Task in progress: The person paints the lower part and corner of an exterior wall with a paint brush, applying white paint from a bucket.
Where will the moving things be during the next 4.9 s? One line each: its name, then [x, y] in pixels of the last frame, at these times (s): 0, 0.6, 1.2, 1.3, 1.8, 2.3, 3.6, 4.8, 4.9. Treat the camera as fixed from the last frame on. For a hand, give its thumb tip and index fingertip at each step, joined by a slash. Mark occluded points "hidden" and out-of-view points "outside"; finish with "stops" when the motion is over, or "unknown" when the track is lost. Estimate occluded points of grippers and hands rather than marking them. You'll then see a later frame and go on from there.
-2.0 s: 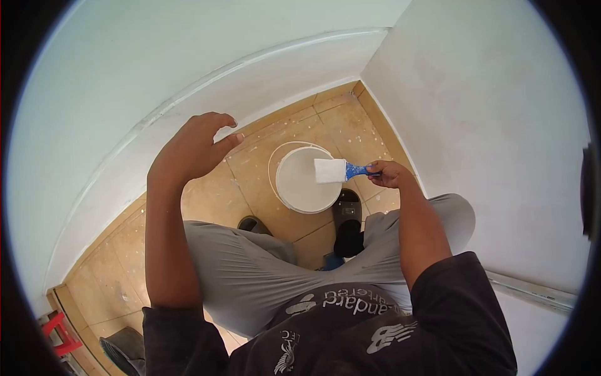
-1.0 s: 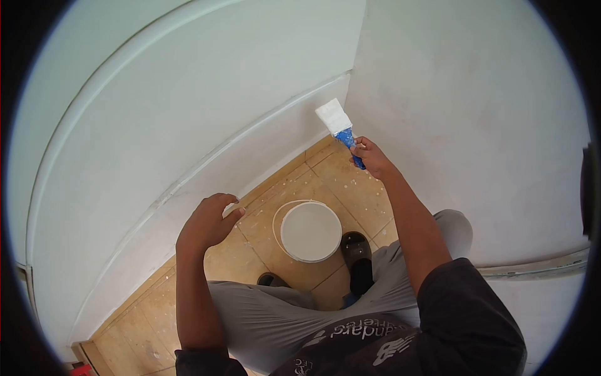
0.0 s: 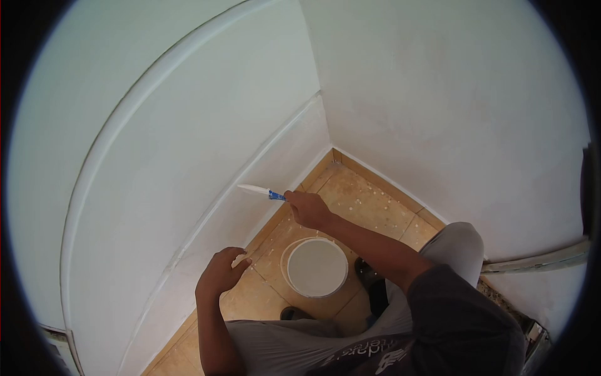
paint brush with blue handle: [269, 193] [336, 122] [284, 173] [269, 192] [259, 192] [333, 127] [341, 135] [325, 132] [334, 121]
right hand: [291, 203]/[291, 199] [347, 141]/[347, 135] [300, 188]/[299, 184] [287, 204]/[286, 200] [279, 201]/[280, 197] [343, 145]/[344, 139] [349, 150]/[350, 146] [337, 144]/[338, 141] [346, 134]/[346, 130]

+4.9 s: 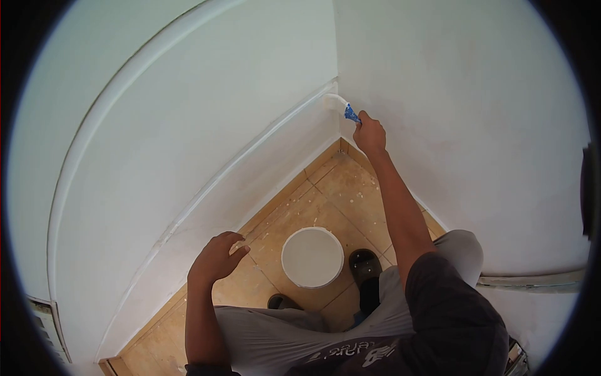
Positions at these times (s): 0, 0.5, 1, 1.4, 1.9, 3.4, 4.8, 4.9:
paint brush with blue handle: [348, 110] [328, 118] [241, 210] [269, 190] [311, 244] [318, 256] [327, 248] [325, 247]
left hand: [247, 248]/[243, 240] [250, 246]/[244, 238] [266, 243]/[260, 237] [220, 249]/[219, 246] [212, 263]/[211, 261] [219, 247]/[218, 245] stops
right hand: [358, 124]/[359, 121] [338, 136]/[338, 132] [271, 217]/[266, 211] [293, 191]/[291, 185] [328, 228]/[326, 226] [331, 246]/[329, 244] [346, 239]/[345, 235] [347, 239]/[342, 234]

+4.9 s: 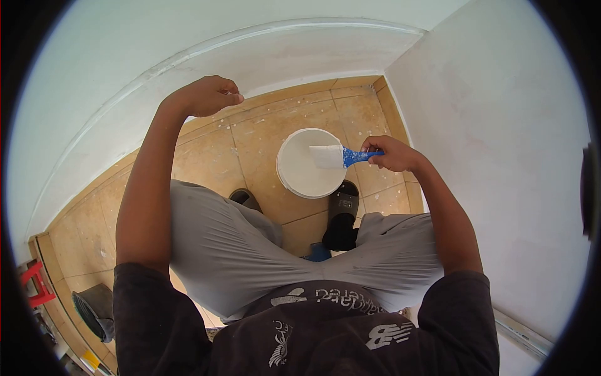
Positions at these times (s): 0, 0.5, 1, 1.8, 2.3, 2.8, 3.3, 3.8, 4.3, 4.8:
paint brush with blue handle: [343, 157] [351, 157] [355, 163] [346, 157] [342, 159] [345, 156] [346, 159] [346, 150] [345, 144] [326, 46]
right hand: [371, 162]/[367, 154] [374, 162]/[372, 155] [373, 164]/[371, 159] [364, 160]/[365, 154] [365, 167]/[363, 161] [369, 165]/[366, 161] [368, 169]/[367, 162] [369, 162]/[368, 155] [366, 157]/[366, 150] [340, 73]/[344, 70]

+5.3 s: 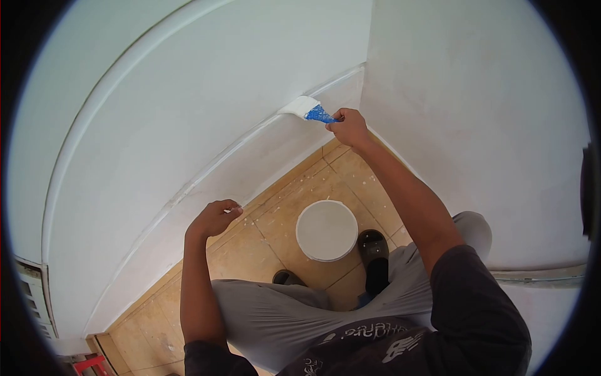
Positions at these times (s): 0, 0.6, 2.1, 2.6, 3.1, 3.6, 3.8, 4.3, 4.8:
paint brush with blue handle: [314, 112] [358, 82] [196, 201] [199, 200] [289, 125] [352, 87] [363, 80] [373, 76] [366, 81]
left hand: [241, 210]/[238, 209] [246, 206]/[242, 206] [320, 342]/[322, 335] [318, 333]/[319, 327] [318, 326]/[318, 321] [323, 314]/[322, 312] stops
right hand: [326, 127]/[332, 124] [371, 95]/[375, 94] [206, 217]/[211, 210] [214, 211]/[218, 204] [306, 135]/[311, 132] [363, 98]/[370, 96] [373, 91]/[378, 89] [376, 95]/[381, 91] [367, 98]/[371, 95]

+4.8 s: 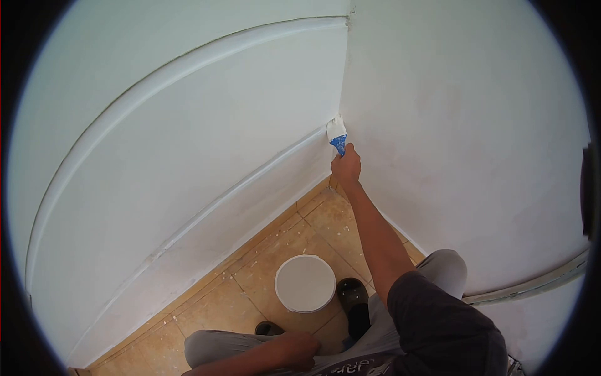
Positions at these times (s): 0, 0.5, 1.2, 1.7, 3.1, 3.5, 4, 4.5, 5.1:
paint brush with blue handle: [338, 138] [334, 137] [265, 188] [192, 247] [334, 150] [347, 147] [276, 195] [196, 256] [230, 226]
left hand: [306, 360]/[306, 356] [311, 351]/[310, 347] [322, 373]/[319, 369] outside [299, 373]/[302, 373] [304, 371]/[304, 368] outside/[306, 375] outside/[316, 375] [300, 374]/[301, 367]
right hand: [339, 155]/[343, 152] [340, 146]/[344, 147] [268, 204]/[274, 204] [197, 266]/[203, 265] [345, 164]/[347, 160] [353, 163]/[355, 159] [286, 210]/[288, 209] [215, 275]/[211, 269] [250, 237]/[247, 232]

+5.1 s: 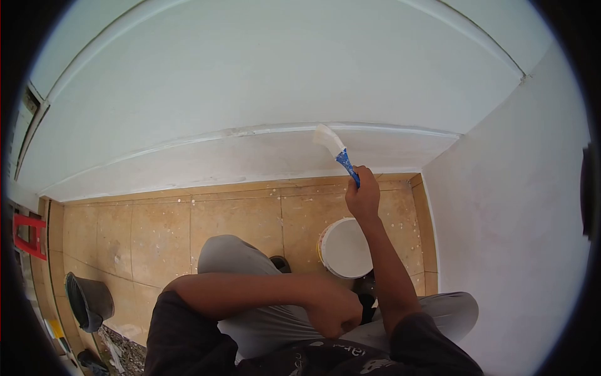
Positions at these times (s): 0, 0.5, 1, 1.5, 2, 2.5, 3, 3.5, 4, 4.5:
paint brush with blue handle: [341, 154] [445, 161] [376, 248] [356, 251] [369, 247] [382, 246] [385, 246] [386, 247] [388, 249] [379, 257]
left hand: [334, 336]/[333, 329] [331, 296]/[327, 289] [284, 179]/[274, 180] [303, 190]/[295, 190] stops
right hand: [352, 177]/[354, 171] [451, 181]/[454, 178] [395, 249]/[394, 245] [365, 260]/[366, 257] [385, 246]/[382, 241] [402, 245]/[400, 245] [408, 243]/[404, 244] [409, 243]/[405, 244] [411, 246]/[405, 246] [399, 258]/[393, 255]

